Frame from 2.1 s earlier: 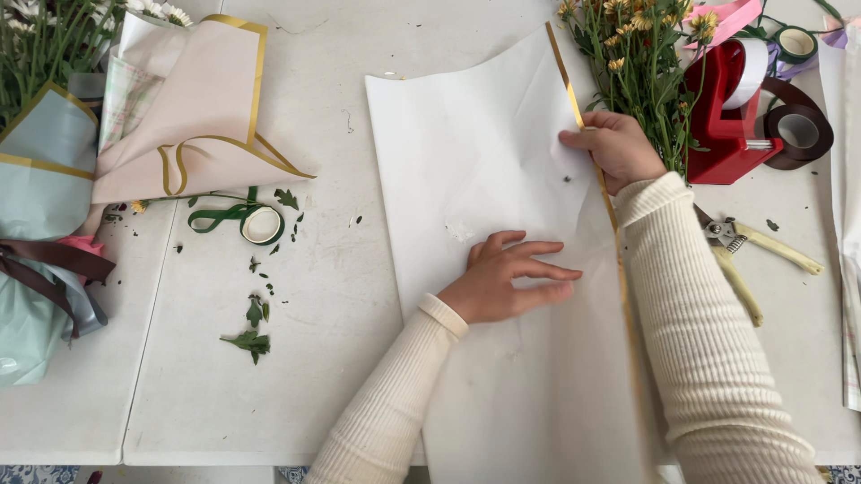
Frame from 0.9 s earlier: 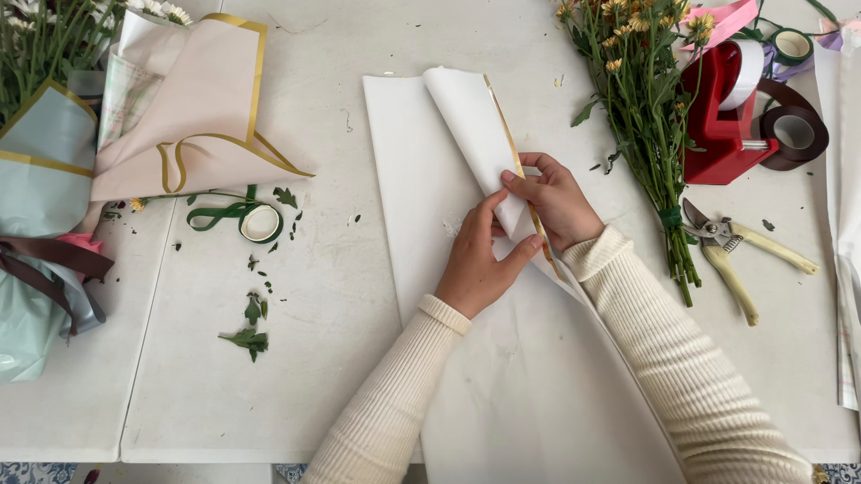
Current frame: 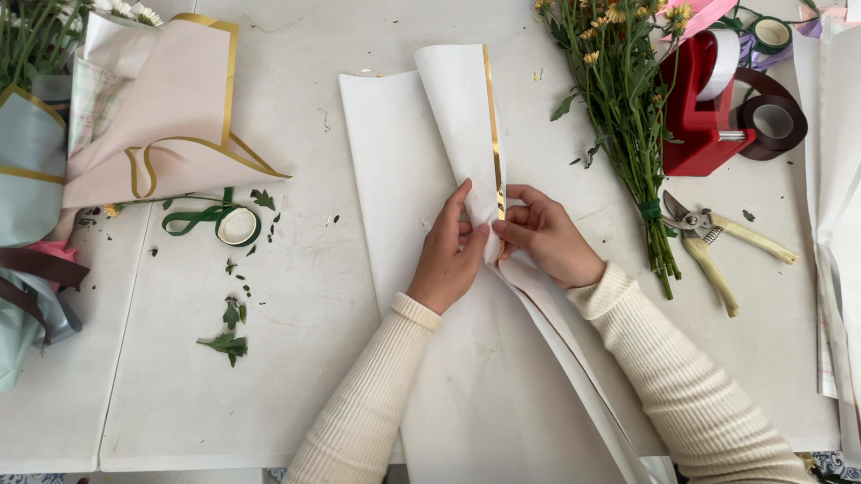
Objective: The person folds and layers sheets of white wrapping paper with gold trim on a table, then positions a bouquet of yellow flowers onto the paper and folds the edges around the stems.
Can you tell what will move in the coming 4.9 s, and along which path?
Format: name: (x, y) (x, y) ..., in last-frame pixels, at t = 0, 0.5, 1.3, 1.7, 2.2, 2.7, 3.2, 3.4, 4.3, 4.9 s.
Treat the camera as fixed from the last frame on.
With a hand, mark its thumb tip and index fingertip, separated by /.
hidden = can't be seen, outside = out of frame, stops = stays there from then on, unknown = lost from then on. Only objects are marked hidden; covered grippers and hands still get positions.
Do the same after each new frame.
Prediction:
left hand: (486, 231)/(469, 183) (494, 229)/(476, 181) (470, 219)/(455, 181) (475, 226)/(467, 192) (479, 223)/(468, 192) (478, 226)/(468, 190) (483, 228)/(472, 197) stops
right hand: (494, 227)/(491, 194) (489, 167)/(480, 157) (472, 174)/(477, 155) (476, 186)/(474, 166) (482, 190)/(481, 171) (489, 181)/(483, 171) (488, 204)/(485, 174) (494, 223)/(496, 185) (501, 305)/(500, 276) (520, 300)/(502, 286)

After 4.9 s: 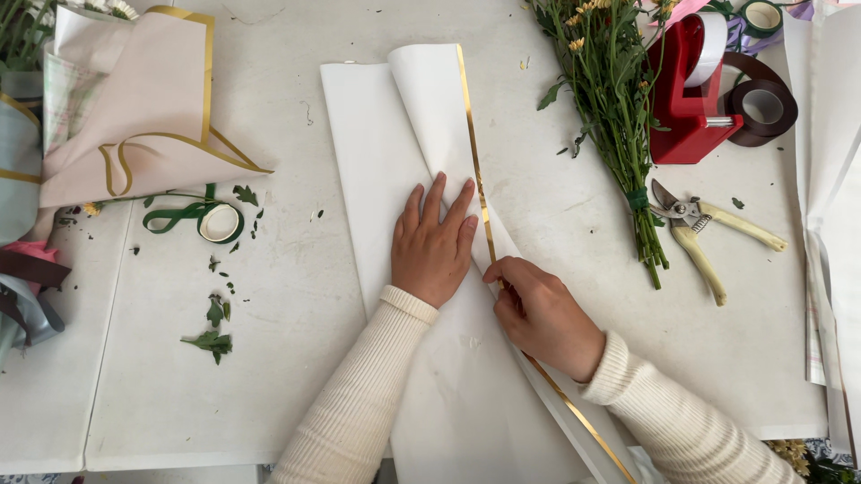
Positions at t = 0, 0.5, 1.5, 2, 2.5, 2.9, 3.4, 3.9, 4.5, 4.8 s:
white wrapping paper with gold trim: (460, 269) (456, 271) (461, 287) (457, 286) (457, 273) (447, 274) (438, 260) (441, 262) (453, 274) (451, 275)
left hand: (471, 221)/(468, 187) (468, 224)/(467, 186) (494, 241)/(470, 188) (484, 246)/(457, 191) (485, 275)/(448, 190) (444, 197)/(444, 164) (417, 125)/(416, 99) (436, 127)/(423, 84) (427, 209)/(396, 170) (463, 217)/(453, 188)
right hand: (508, 296)/(490, 282) (510, 345)/(495, 302) (557, 405)/(562, 410) (483, 230)/(464, 201) (466, 236)/(458, 187) (463, 241)/(452, 199) (466, 238)/(452, 203) (466, 239)/(451, 203) (474, 222)/(455, 205) (476, 219)/(485, 180)

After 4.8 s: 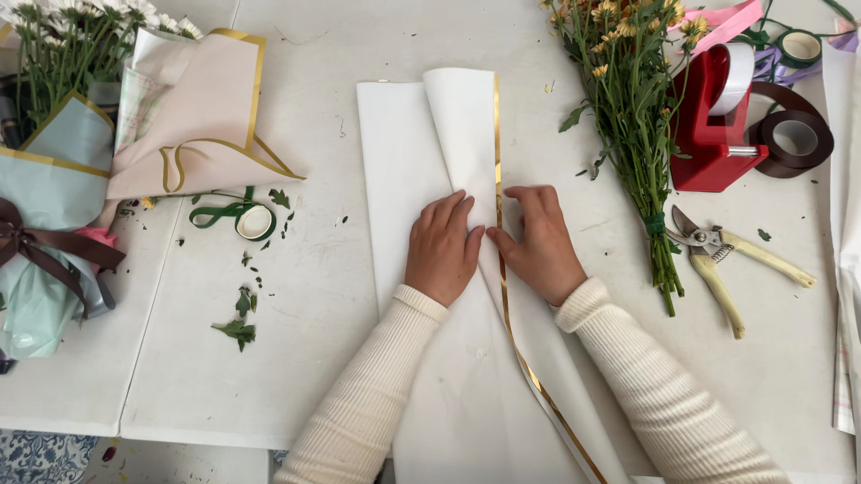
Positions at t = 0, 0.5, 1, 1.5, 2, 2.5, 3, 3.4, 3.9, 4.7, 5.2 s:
white wrapping paper with gold trim: (464, 282) (471, 274) (482, 257) (476, 239) (475, 244) (477, 260) (474, 262) (478, 242) (480, 252) (486, 261) (489, 257)
left hand: (479, 227)/(471, 200) (481, 220)/(462, 184) (435, 187)/(392, 166) (404, 188)/(374, 175) (399, 186)/(378, 148) (455, 226)/(445, 196) (469, 211)/(456, 186) (432, 189)/(391, 160) (403, 194)/(389, 172) (384, 215)/(380, 208) (387, 207)/(385, 184)
right hand: (492, 230)/(503, 193) (491, 211)/(499, 209) (505, 203)/(498, 183) (517, 191)/(515, 169) (517, 196)/(514, 160) (513, 203)/(506, 170) (508, 206)/(503, 175) (523, 192)/(518, 160) (518, 179)/(518, 172) (563, 180)/(571, 155) (563, 180)/(588, 141)

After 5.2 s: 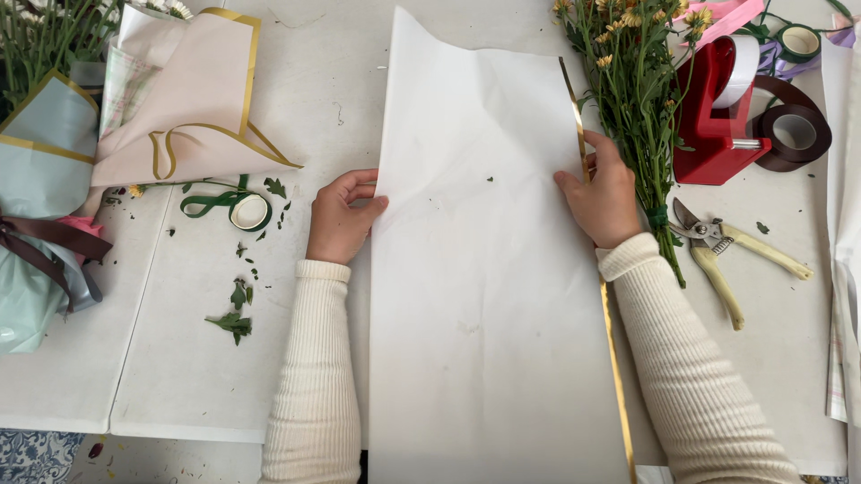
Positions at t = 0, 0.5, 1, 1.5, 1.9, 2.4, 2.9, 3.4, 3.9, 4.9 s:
white wrapping paper with gold trim: (487, 253) (485, 262) (488, 261) (481, 256) (479, 244) (469, 220) (469, 205) (475, 175) (486, 165) (454, 153)
left hand: (383, 201)/(381, 177) (387, 210)/(423, 184) (389, 212)/(420, 186) (369, 182)/(378, 202) (368, 188)/(371, 200) (356, 185)/(354, 186) (360, 191)/(347, 179) (444, 226)/(450, 223) (430, 199)/(391, 218) (385, 190)/(376, 193)
right hand: (562, 174)/(588, 136) (556, 181)/(551, 169) (559, 188)/(535, 161) (547, 177)/(587, 104) (463, 325)/(447, 261) (439, 445)/(403, 383) (470, 418)/(452, 403) (572, 193)/(558, 171) (602, 233)/(599, 219) (564, 182)/(590, 152)

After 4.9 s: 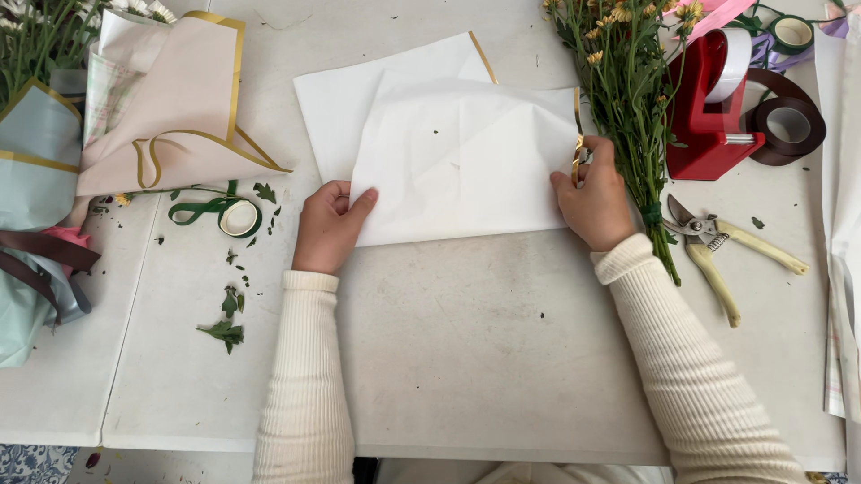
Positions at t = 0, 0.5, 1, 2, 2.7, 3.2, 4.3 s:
left hand: (377, 190)/(369, 192) (361, 184)/(353, 194) (378, 199)/(363, 202) (373, 199)/(361, 209) (358, 200)/(351, 219) (365, 209)/(352, 223) (432, 248)/(415, 253)
right hand: (558, 178)/(583, 147) (548, 184)/(557, 160) (557, 176)/(566, 147) (559, 173)/(563, 151) (508, 200)/(504, 178) (509, 200)/(506, 179) (540, 202)/(509, 183)

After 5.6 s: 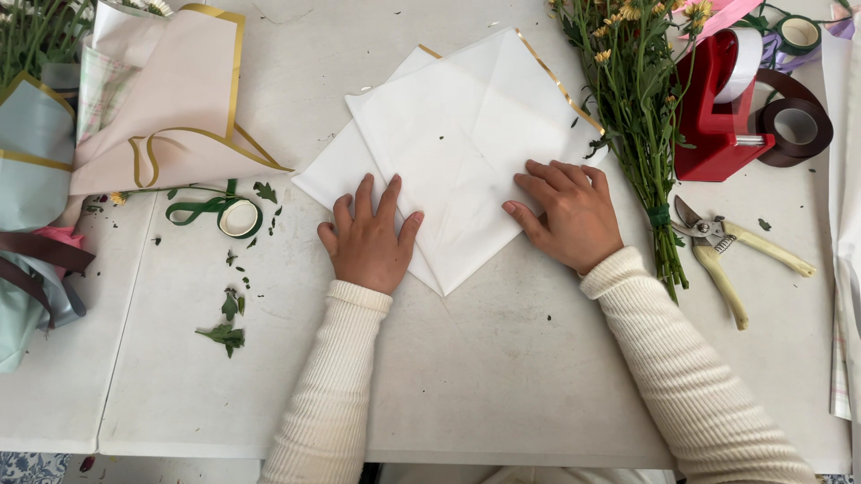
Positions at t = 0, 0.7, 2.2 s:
left hand: (417, 215)/(393, 184) (407, 207)/(372, 173) (447, 225)/(443, 216)
right hand: (510, 205)/(519, 180) (501, 213)/(500, 187) (459, 276)/(458, 258)

